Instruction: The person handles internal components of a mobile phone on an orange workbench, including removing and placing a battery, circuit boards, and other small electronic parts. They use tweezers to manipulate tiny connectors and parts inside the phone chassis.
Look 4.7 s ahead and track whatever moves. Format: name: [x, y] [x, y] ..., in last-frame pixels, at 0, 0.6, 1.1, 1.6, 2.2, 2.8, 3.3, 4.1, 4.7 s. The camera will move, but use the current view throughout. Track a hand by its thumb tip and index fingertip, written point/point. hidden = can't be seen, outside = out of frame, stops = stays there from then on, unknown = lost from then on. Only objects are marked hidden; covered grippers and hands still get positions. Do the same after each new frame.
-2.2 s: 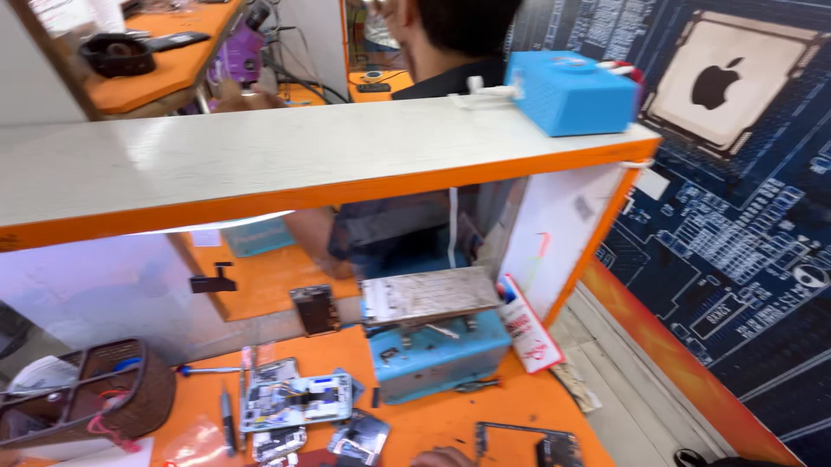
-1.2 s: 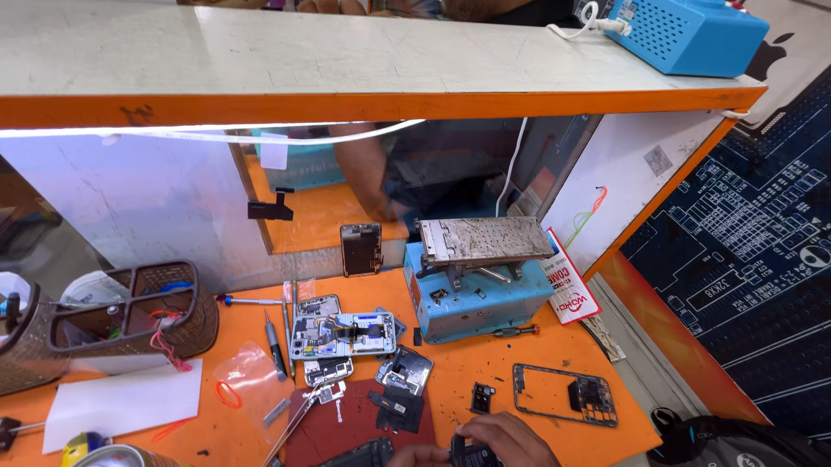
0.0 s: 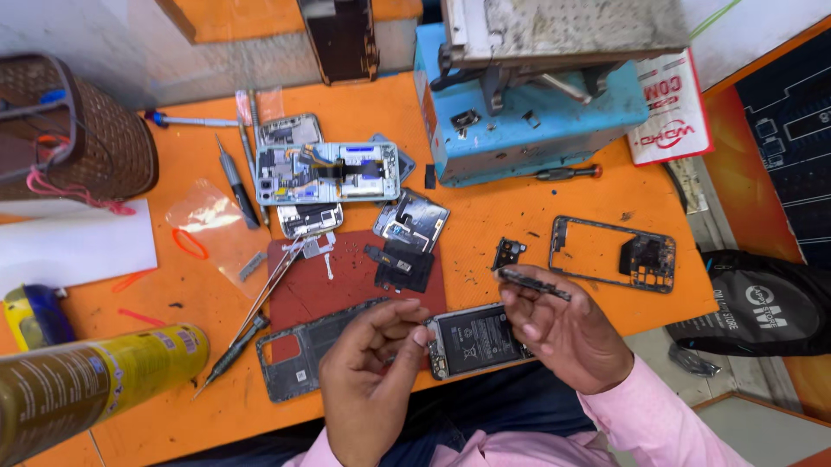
black phone body with battery: [478, 340] [473, 336] [462, 328] [461, 323] [461, 321] [461, 320] [460, 319] [453, 321] [468, 347]
small black speaker module: [532, 283] [449, 347] [431, 342] [429, 334] [431, 334] [432, 333] [431, 333] [427, 332] [440, 345]
left hand: [421, 335]/[411, 305] [401, 356]/[396, 337] [426, 362]/[419, 334] [425, 372]/[423, 330] [423, 370]/[422, 329] [424, 371]/[421, 326] [427, 370]/[421, 324] [421, 367]/[421, 324] [434, 358]/[410, 317]
right hand: [580, 297]/[511, 274] [460, 384]/[454, 318] [450, 382]/[439, 316] [450, 381]/[438, 316] [451, 382]/[442, 316] [453, 382]/[442, 316] [453, 382]/[438, 317] [469, 373]/[453, 297] [483, 366]/[472, 332]

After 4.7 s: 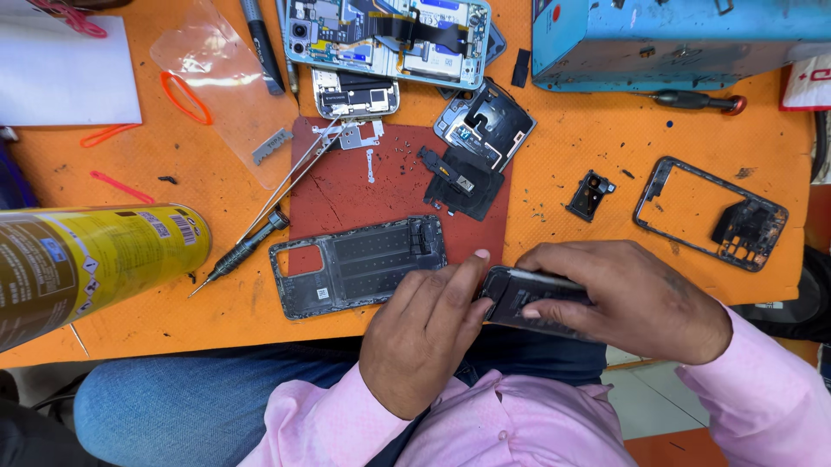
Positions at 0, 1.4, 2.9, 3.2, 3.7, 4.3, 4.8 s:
black phone body with battery: [545, 304] [523, 335] [539, 286] [537, 286] [535, 280] [538, 274] [538, 274]
small black speaker module: [493, 288] hidden [481, 265] [480, 267] [477, 267] [475, 271] [474, 275]
black SIM card tray: [418, 237] [418, 237] [418, 237] [418, 237] [418, 237] [423, 232] [440, 226]
left hand: [490, 305]/[477, 252] [525, 353]/[498, 349] [473, 316]/[483, 276] [472, 314]/[480, 276] [465, 310]/[474, 272] [410, 245]/[401, 203] [408, 248]/[396, 211]
right hand: [533, 319]/[526, 277] [538, 304]/[520, 285] [525, 308]/[526, 244] [525, 333]/[524, 245] [524, 329]/[520, 241] [439, 248]/[435, 228] [475, 232]/[481, 219]

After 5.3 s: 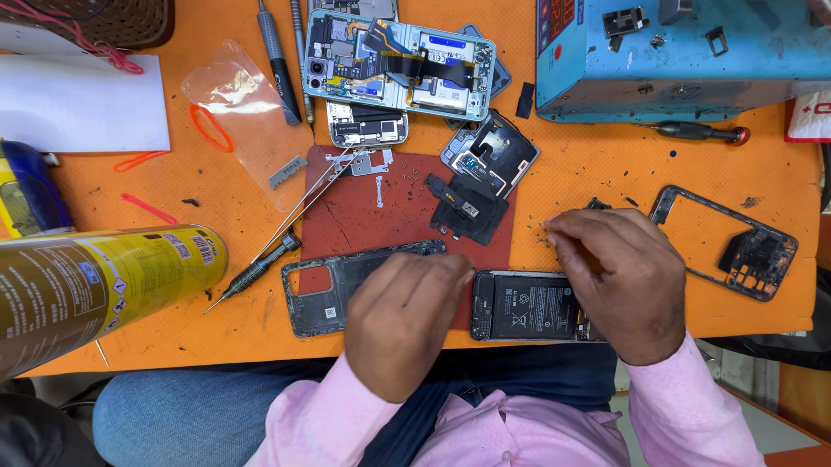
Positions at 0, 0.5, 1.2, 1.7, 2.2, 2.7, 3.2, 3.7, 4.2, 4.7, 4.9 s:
black phone mid-frame: [722, 243] [722, 243] [722, 243] [722, 243] [742, 246] [626, 356] [560, 326] [547, 339] [556, 331] [552, 313] [550, 313]
black SIM card tray: [469, 247] [486, 242] stops
left hand: [459, 283]/[463, 262] [415, 279]/[427, 233] [346, 331]/[318, 258] [351, 325]/[328, 264] [373, 331]/[358, 276] [534, 365]/[567, 348] [497, 341]/[490, 290] [514, 389]/[518, 290] [517, 375]/[535, 290] [514, 359]/[533, 271] [514, 360]/[534, 269]
right hand: [556, 232]/[561, 223] [603, 247]/[609, 242] [592, 335]/[628, 268] [759, 316]/outside [782, 312]/outside [700, 406]/[734, 281] [646, 396]/[650, 277] [613, 387]/[633, 288] [622, 377]/[646, 284] [619, 361]/[636, 267] [617, 361]/[633, 267]

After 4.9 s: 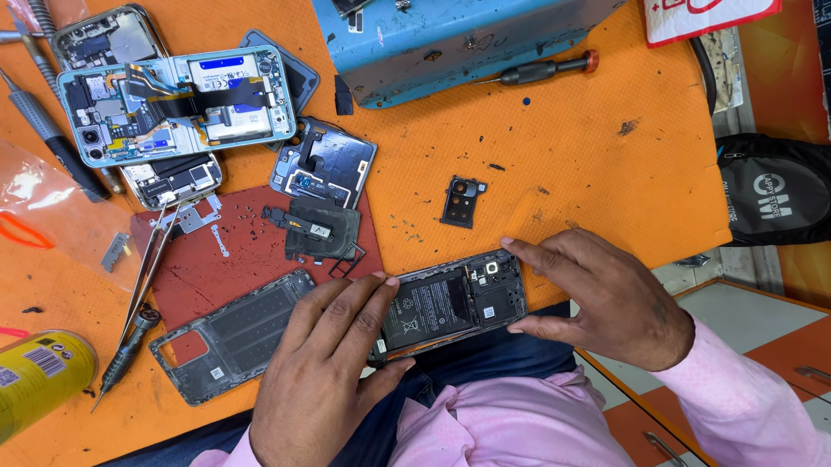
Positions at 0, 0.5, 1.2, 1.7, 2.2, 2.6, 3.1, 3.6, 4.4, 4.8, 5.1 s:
black phone body with battery: [441, 306] [442, 302] [445, 302] [437, 301] [491, 295] [458, 305] [426, 295] [469, 360] [440, 417] [447, 428] [448, 433]
black phone mid-frame: [444, 307] [446, 304] [445, 301] [436, 299] [490, 287] [458, 291] [430, 281] [471, 347] [445, 412] [453, 424] [454, 429]
small black speaker module: hidden hidden hidden [365, 320] hidden hidden hidden [387, 285] [436, 385] [432, 375] [430, 368]
left hand: [406, 373]/[390, 278] [404, 368]/[390, 277] [420, 355]/[423, 297] [487, 356]/[493, 311] [499, 341]/[514, 309] [448, 336]/[435, 290] [410, 320]/[402, 285] [472, 433]/outside [393, 417]/[399, 390] [410, 429]/[421, 411] [423, 426]/[422, 416]
right hand: [522, 337]/[506, 239] [521, 336]/[507, 240] [522, 335]/[504, 239] [514, 324]/[507, 240] [523, 315]/[522, 251] [490, 313]/[480, 269] [462, 296]/[451, 261] [517, 238]/[431, 250] [488, 379]/[457, 361] [487, 388]/[466, 378] [485, 393]/[465, 386]

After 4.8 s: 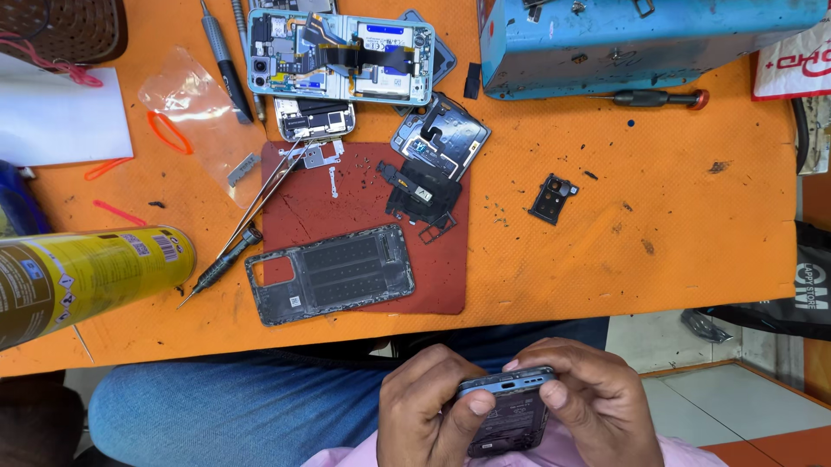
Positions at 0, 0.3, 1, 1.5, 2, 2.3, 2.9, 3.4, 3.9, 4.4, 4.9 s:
black phone body with battery: [506, 409] [508, 413] [494, 390] [477, 375] [457, 359] [447, 355] [439, 326] [498, 342] [500, 358] [475, 344] [469, 320]
black phone mid-frame: [506, 409] [508, 413] [494, 390] [477, 375] [457, 359] [447, 355] [439, 326] [498, 342] [500, 358] [475, 344] [469, 320]
small black speaker module: [491, 359] [489, 352] [484, 337] [452, 311] [413, 299] [393, 296] [353, 361] [430, 400] [481, 440] [473, 426] [478, 406]
left hand: [489, 392]/[483, 387] [500, 393]/[484, 391] [482, 370]/[491, 359] [455, 354]/[467, 349] [428, 347]/[444, 340] [409, 342]/[428, 333] [428, 357]/[402, 311] [429, 377]/[442, 325] [485, 359]/[484, 325] [467, 346]/[463, 313] [459, 328]/[456, 296]
right hand: [545, 383]/[521, 372] [545, 386]/[521, 378] [536, 355]/[530, 367] [523, 353]/[523, 374] [525, 366]/[530, 385] [545, 392]/[541, 399] [530, 383]/[500, 353] [581, 329]/[538, 328] [571, 315]/[507, 306] [535, 349]/[481, 342] [519, 355]/[478, 339]

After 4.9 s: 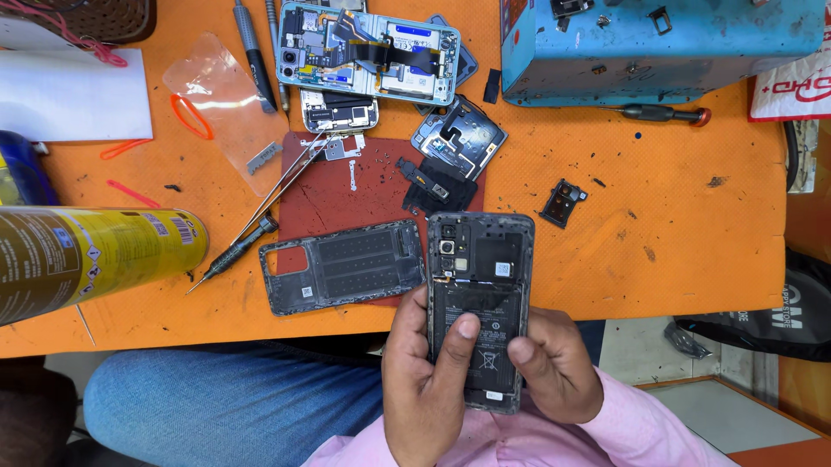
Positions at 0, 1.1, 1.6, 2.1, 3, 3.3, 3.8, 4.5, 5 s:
black phone body with battery: [478, 313] [494, 300] [519, 317] [526, 308] [540, 307] [514, 321] [512, 331] [556, 307] [535, 308]
black phone mid-frame: [478, 313] [494, 300] [519, 317] [526, 308] [540, 307] [514, 321] [512, 331] [556, 307] [535, 308]
small black speaker module: [486, 397] [487, 384] hidden hidden hidden hidden [479, 402] [501, 372] [469, 346]
left hand: [471, 319]/[467, 289] [472, 313]/[471, 285] [500, 338]/[481, 304] [505, 343]/[487, 309] [512, 345]/[494, 311] [492, 336]/[483, 307] [485, 334]/[487, 320] [478, 348]/[483, 348] [449, 329]/[431, 290]
right hand: [526, 348]/[483, 334] [539, 330]/[498, 285] [522, 319]/[509, 291] [520, 326]/[511, 298] [527, 328]/[529, 305] [531, 320]/[511, 294] [538, 305]/[518, 291] [631, 274]/[598, 262] [614, 295]/[588, 274]

